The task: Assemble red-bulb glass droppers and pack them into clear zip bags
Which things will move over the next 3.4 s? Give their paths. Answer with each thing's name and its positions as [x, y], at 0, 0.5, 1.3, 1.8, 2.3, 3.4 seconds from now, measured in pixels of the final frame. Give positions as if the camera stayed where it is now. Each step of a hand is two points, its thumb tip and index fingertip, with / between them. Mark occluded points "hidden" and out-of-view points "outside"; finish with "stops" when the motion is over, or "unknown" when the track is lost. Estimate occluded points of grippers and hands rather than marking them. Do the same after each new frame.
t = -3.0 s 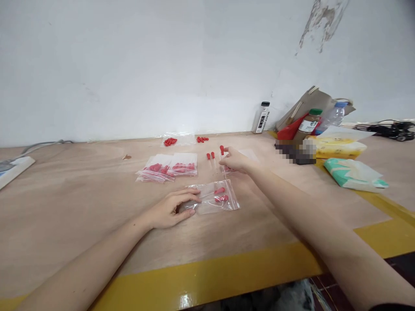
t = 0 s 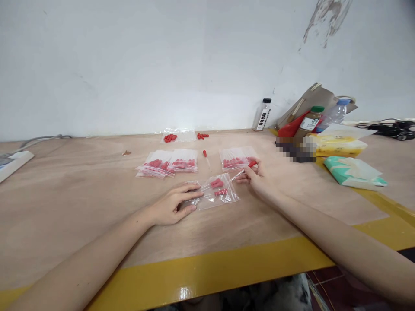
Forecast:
red-bulb glass dropper: [244, 170] [235, 179] [218, 187] hidden hidden hidden
red-bulb glass dropper: [207, 159] [207, 159] [207, 159] [207, 160] hidden [213, 187]
right hand: [244, 166]/[250, 158] [241, 173]/[243, 172] [232, 186]/[229, 179] [204, 161]/[204, 158] unknown

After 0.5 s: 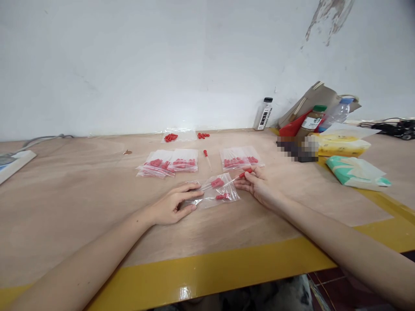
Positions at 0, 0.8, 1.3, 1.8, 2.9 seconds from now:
red-bulb glass dropper: [236, 179] [218, 187] hidden hidden hidden
red-bulb glass dropper: [207, 159] [207, 159] [207, 159] hidden [214, 187]
right hand: [242, 173]/[244, 172] [233, 186]/[229, 179] [204, 160]/[204, 157] unknown

